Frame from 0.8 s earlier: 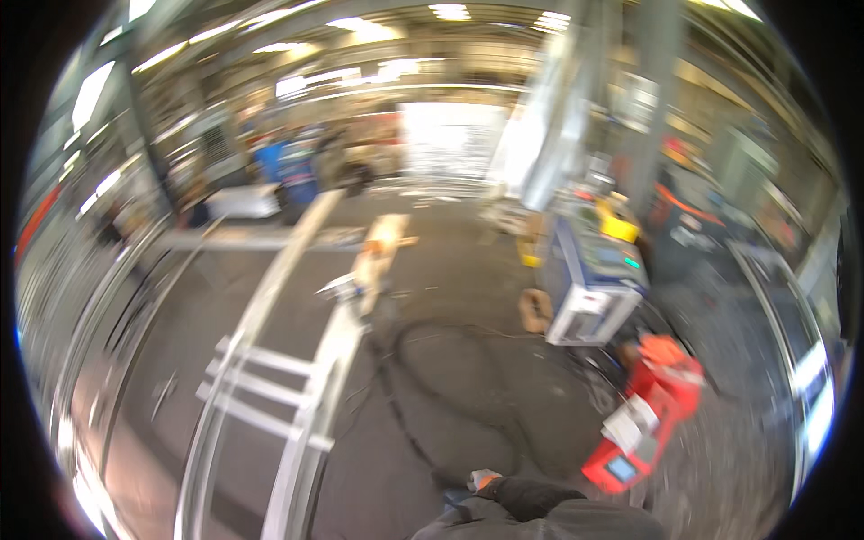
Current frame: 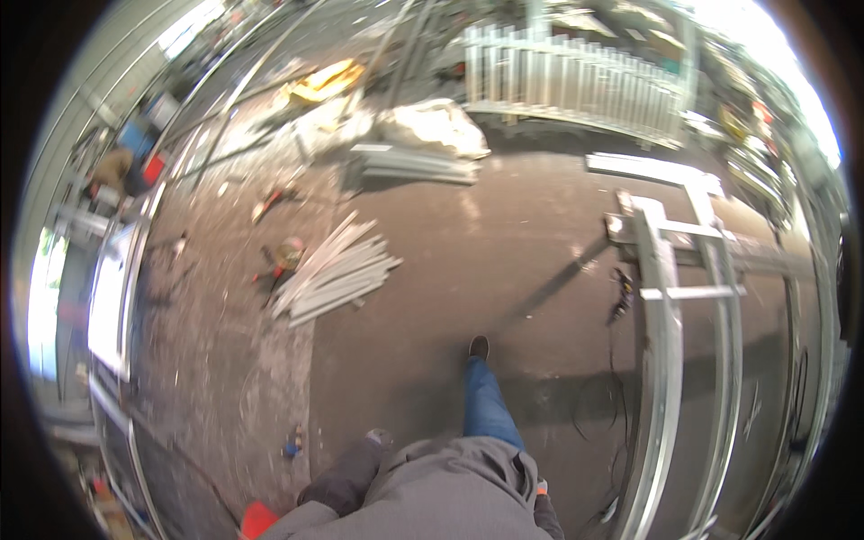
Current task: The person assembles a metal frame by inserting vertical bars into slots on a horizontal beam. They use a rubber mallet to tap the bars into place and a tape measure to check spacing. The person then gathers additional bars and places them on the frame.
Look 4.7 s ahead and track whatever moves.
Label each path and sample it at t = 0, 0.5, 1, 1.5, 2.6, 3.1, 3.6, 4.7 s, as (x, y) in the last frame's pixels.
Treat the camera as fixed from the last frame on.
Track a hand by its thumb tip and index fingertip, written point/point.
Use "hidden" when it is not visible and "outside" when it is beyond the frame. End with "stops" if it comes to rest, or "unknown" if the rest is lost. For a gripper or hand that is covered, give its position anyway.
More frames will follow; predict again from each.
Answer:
bundle of square metal bars: (344, 283) (344, 283) (344, 283) (340, 301) (532, 229) (691, 384) (680, 421) (680, 412)
left hand: (393, 433)/(395, 438) (374, 409)/(377, 411) (375, 322)/(382, 329) (378, 303)/(385, 314) (503, 274)/(504, 268) (653, 409)/(642, 396) (651, 436)/(649, 417) (646, 423)/(655, 410)
right hand: (530, 474)/(524, 473) (496, 315)/(503, 313) (392, 288)/(393, 277) (374, 292)/(377, 282) (513, 317)/(531, 315) (657, 416)/(652, 419) (656, 442)/(653, 455) (662, 452)/(662, 459)

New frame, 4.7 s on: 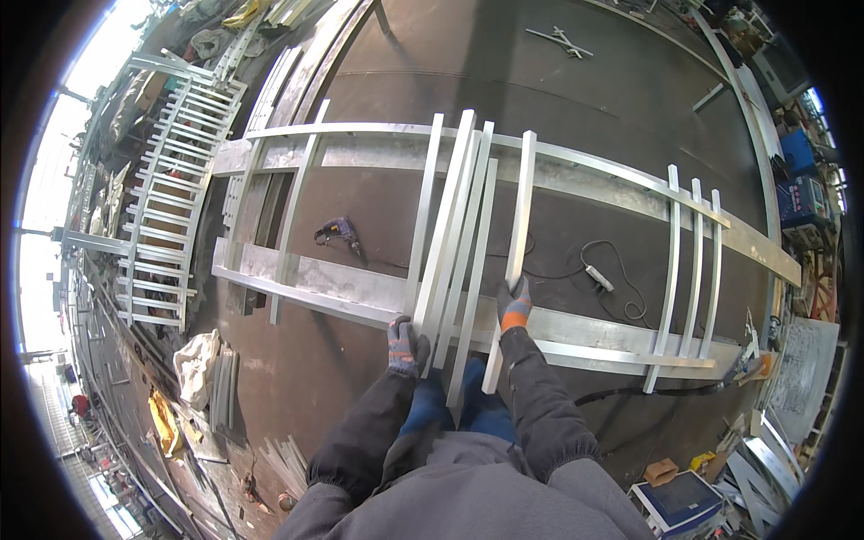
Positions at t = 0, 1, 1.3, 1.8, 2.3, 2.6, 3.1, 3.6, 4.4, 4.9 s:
red-framed glasses: hidden hidden outside (261, 281) (248, 255) (257, 259) (247, 261) stops

